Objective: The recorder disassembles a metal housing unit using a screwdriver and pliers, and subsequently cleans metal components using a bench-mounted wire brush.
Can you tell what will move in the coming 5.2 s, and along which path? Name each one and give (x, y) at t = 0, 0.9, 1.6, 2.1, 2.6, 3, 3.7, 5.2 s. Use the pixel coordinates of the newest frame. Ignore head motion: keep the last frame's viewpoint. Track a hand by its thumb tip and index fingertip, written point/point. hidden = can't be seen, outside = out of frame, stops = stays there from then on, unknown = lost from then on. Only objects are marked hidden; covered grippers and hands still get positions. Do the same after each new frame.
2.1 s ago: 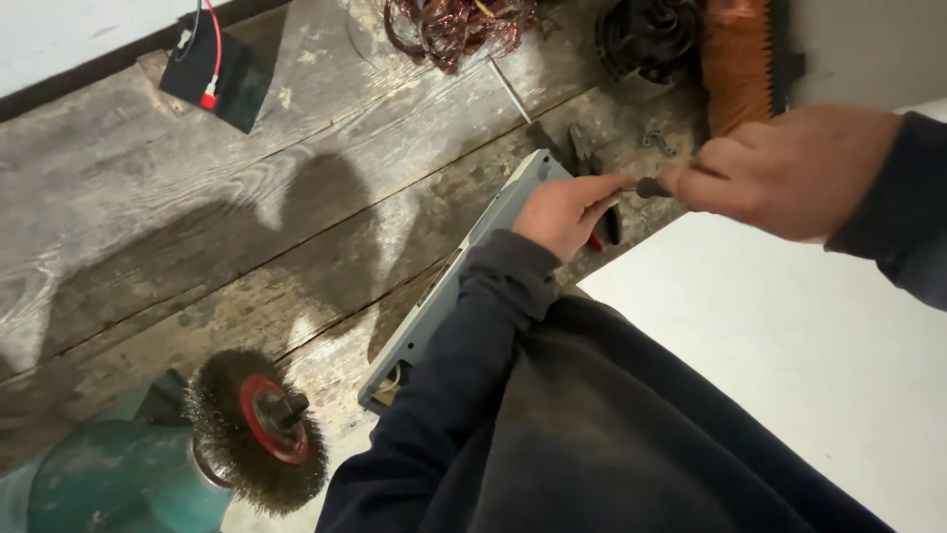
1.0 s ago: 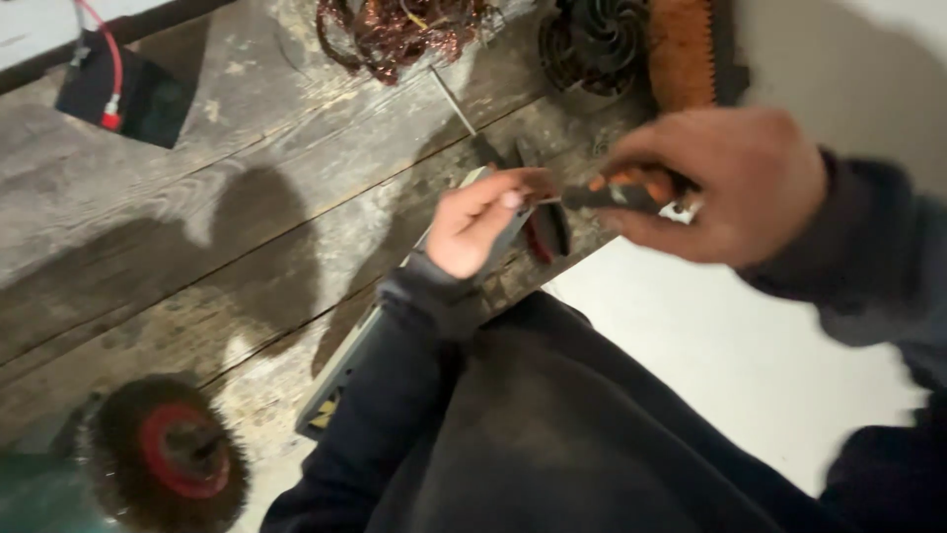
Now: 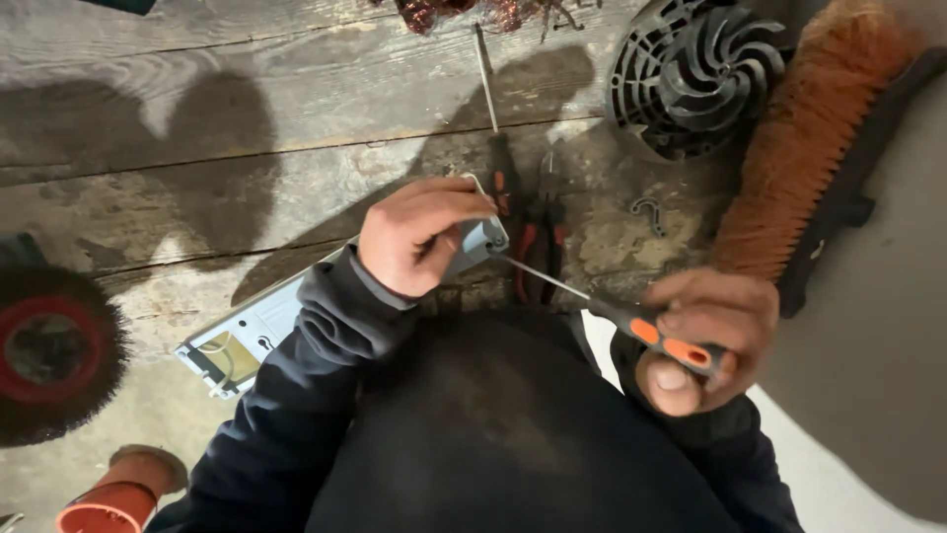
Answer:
long grey-blue and cream housing unit: (289, 308) (282, 298) (305, 291) (300, 290) stops
black and orange screwdriver: (624, 318) (559, 269) hidden hidden hidden (516, 221) hidden hidden
left hand: (441, 234)/(483, 205) (459, 251)/(507, 235) (484, 244)/(494, 227) (490, 235)/(494, 220) (493, 236)/(497, 221) (486, 235)/(491, 225) (494, 245)/(500, 227) (494, 240)/(503, 230)
right hand: (679, 371)/(694, 325) (544, 275)/(593, 239) (479, 298)/(482, 210) (511, 301)/(518, 242) (519, 299)/(506, 235) (518, 320)/(484, 238) (538, 302)/(482, 254) (524, 299)/(479, 248)

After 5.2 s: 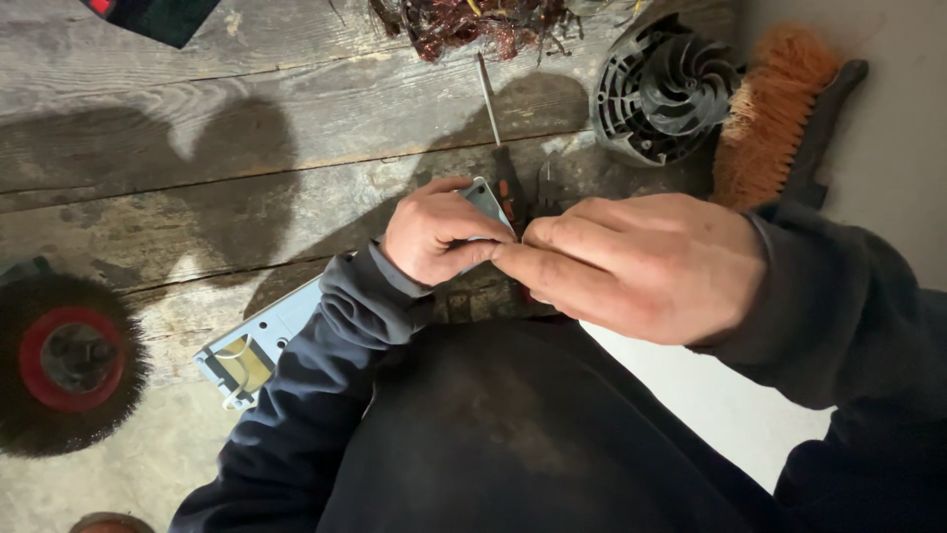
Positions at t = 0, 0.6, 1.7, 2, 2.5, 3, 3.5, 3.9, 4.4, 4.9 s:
long grey-blue and cream housing unit: (305, 305) (305, 308) (308, 315) (310, 312) (313, 306) (314, 311) (338, 305) (452, 323) (431, 326) (420, 325)
black and orange screwdriver: hidden hidden (536, 269) (563, 257) (699, 229) (644, 238) (664, 265) (756, 288) (758, 278) (744, 272)
left hand: (497, 249)/(505, 239) (491, 248)/(500, 236) (485, 252)/(502, 239) (485, 251)/(503, 234) (489, 239)/(508, 226) (483, 244)/(506, 230) (475, 283)/(476, 206) (430, 340)/(446, 255) (426, 367)/(427, 274) (423, 368)/(421, 278)
right hand: (543, 299)/(500, 252) (553, 280)/(493, 224) (562, 300)/(551, 280) (528, 289)/(535, 243) (834, 272)/(795, 189) (761, 287)/(728, 211) (765, 316)/(715, 247) (854, 338)/(774, 264) (862, 321)/(777, 251) (850, 319)/(764, 248)

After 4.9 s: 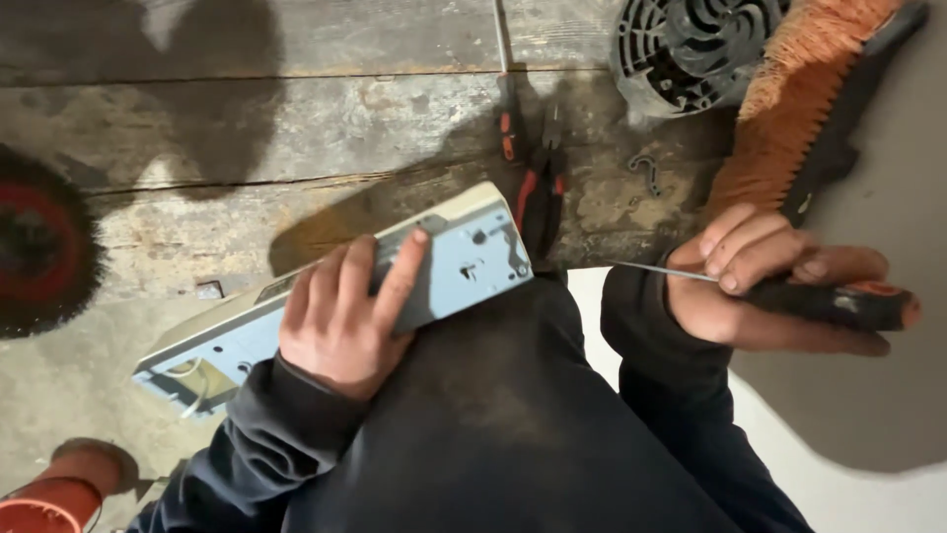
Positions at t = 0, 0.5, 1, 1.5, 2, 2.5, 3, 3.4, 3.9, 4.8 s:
long grey-blue and cream housing unit: (407, 289) (268, 334) (269, 332) (269, 328) (270, 333) (276, 333) stops
black and orange screwdriver: (769, 293) (704, 354) (658, 344) (652, 376) (574, 348) (566, 366) (538, 310) (540, 305) (549, 311) (563, 297)
right hand: (871, 364)/(800, 273) (827, 427)/(741, 342) (765, 414)/(683, 336) (714, 433)/(651, 359) (648, 353)/(547, 329) (584, 411)/(535, 361) (559, 372)/(521, 339) (564, 379)/(518, 329) (598, 391)/(554, 335) (596, 331)/(579, 280)

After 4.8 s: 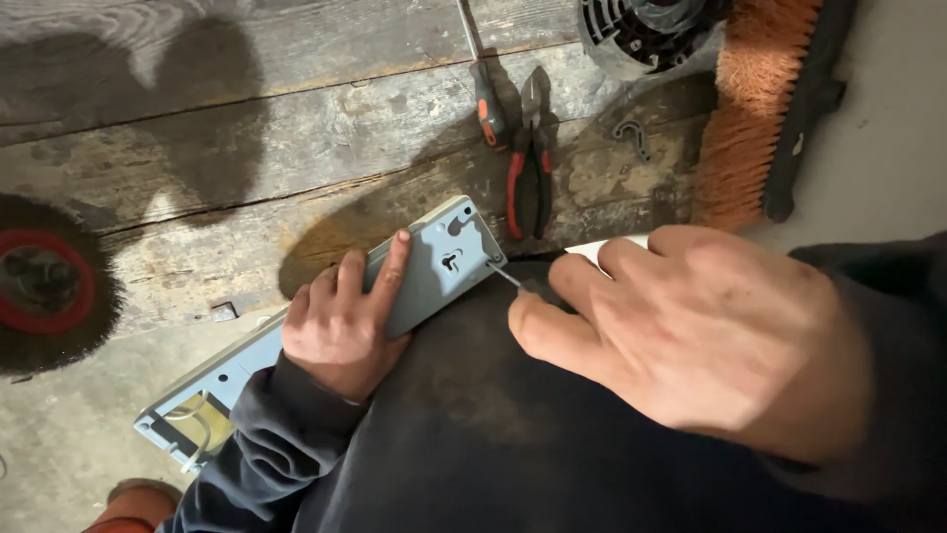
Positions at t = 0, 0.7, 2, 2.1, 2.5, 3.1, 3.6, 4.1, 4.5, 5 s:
long grey-blue and cream housing unit: (271, 348) (270, 351) (272, 345) (273, 342) (381, 293) (373, 314) (398, 313) (339, 322) (341, 312) (330, 311)
black and orange screwdriver: (522, 290) (530, 299) (538, 290) (534, 296) (683, 240) (629, 191) (688, 221) (413, 183) (379, 154) (399, 158)
left hand: (405, 333)/(405, 232) (404, 333)/(404, 234) (402, 330)/(400, 230) (403, 331)/(401, 229) (396, 330)/(372, 220) (379, 289)/(409, 271) (415, 327)/(421, 236) (406, 344)/(409, 255) (405, 328)/(402, 241) (421, 300)/(422, 229)
right hand: (561, 321)/(535, 272) (556, 353)/(613, 299) (569, 326)/(559, 292) (590, 349)/(570, 323) (735, 256)/(771, 225) (709, 166)/(677, 148) (762, 189)/(727, 179) (419, 196)/(416, 175) (384, 164)/(381, 145) (377, 174)/(372, 170)

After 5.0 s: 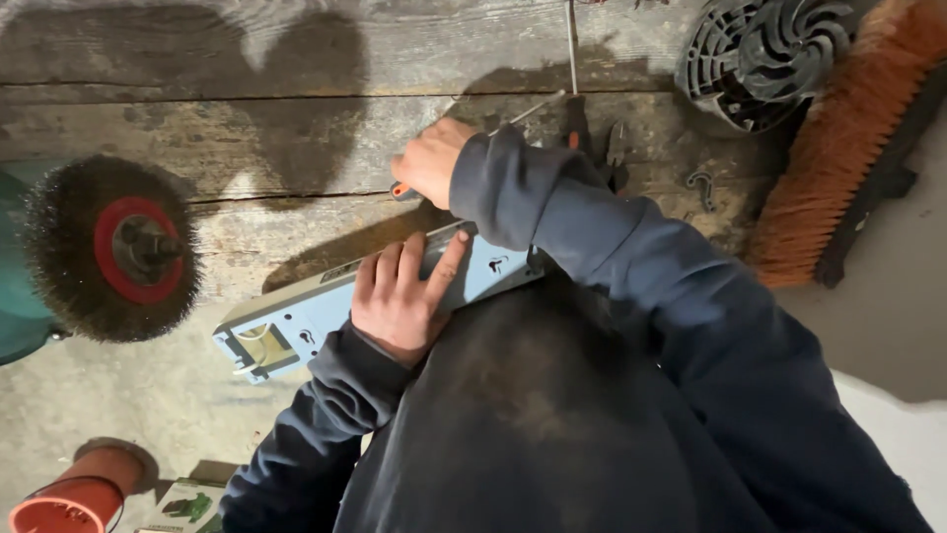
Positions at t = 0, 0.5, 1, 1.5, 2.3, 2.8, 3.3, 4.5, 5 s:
long grey-blue and cream housing unit: (363, 301) (402, 285) (389, 283) (389, 283) (389, 283) (389, 283) (354, 260) (258, 434) (381, 280)
black and orange screwdriver: (444, 163) (432, 144) (616, 241) (591, 292) (572, 320) (513, 367) (512, 375) (458, 409) (501, 404)
small metal screw: hidden hidden hidden hidden hidden hidden (466, 388) (425, 406) hidden
left hand: (451, 300)/(461, 232) (450, 305)/(440, 216) (424, 196)/(439, 162) (434, 176)/(435, 167) (507, 344)/(523, 324) (466, 369)/(472, 325) (331, 292)/(308, 207) (233, 475)/(192, 432) (340, 369)/(285, 282)
right hand: (421, 176)/(417, 171) (446, 154)/(432, 131) (587, 250)/(597, 223) (566, 304)/(580, 274) (551, 330)/(560, 303) (476, 381)/(474, 361) (473, 391)/(477, 378) (443, 416)/(431, 411) (479, 411)/(483, 392)

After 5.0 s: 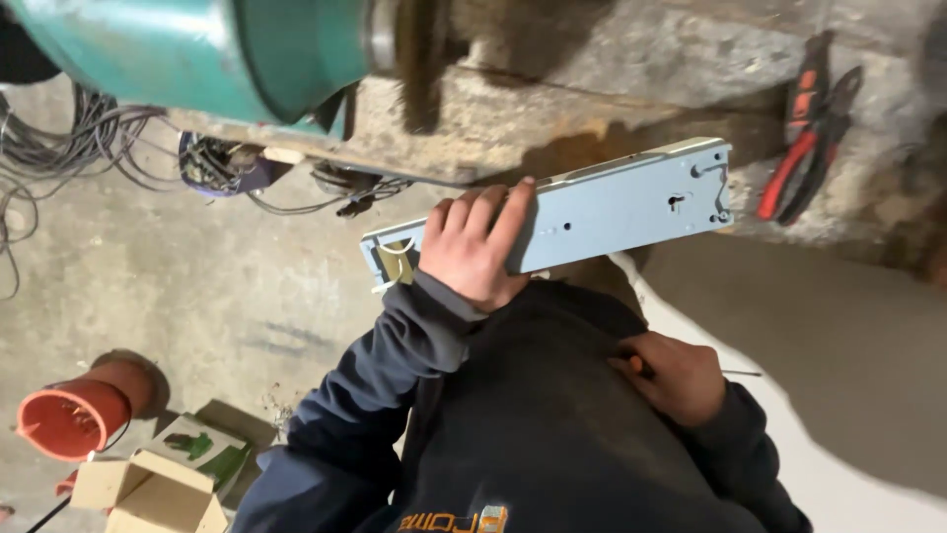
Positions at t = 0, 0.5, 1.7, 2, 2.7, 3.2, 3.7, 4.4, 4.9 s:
long grey-blue and cream housing unit: (550, 219) (587, 194) (590, 215) (590, 215) (593, 210) (592, 213) (600, 215) (607, 209) (666, 218)
black and orange screwdriver: (642, 366) (907, 296) (840, 226) (827, 231) (844, 167) (825, 148) (832, 136) outside outside
small metal screw: hidden hidden (798, 204) (799, 201) (818, 146) hidden hidden hidden hidden
left hand: (521, 278)/(522, 177) (604, 244)/(618, 150) (603, 257)/(614, 169) (601, 255)/(616, 172) (604, 254)/(615, 167) (596, 256)/(614, 167) (598, 253)/(623, 167) (631, 249)/(654, 155) (812, 146)/(862, 133)
right hand: (617, 366)/(625, 350) (849, 281)/(867, 271) (797, 213)/(814, 190) (806, 209)/(816, 177) (822, 153)/(853, 102) (808, 146)/(833, 86) (804, 142)/(821, 78) outside outside

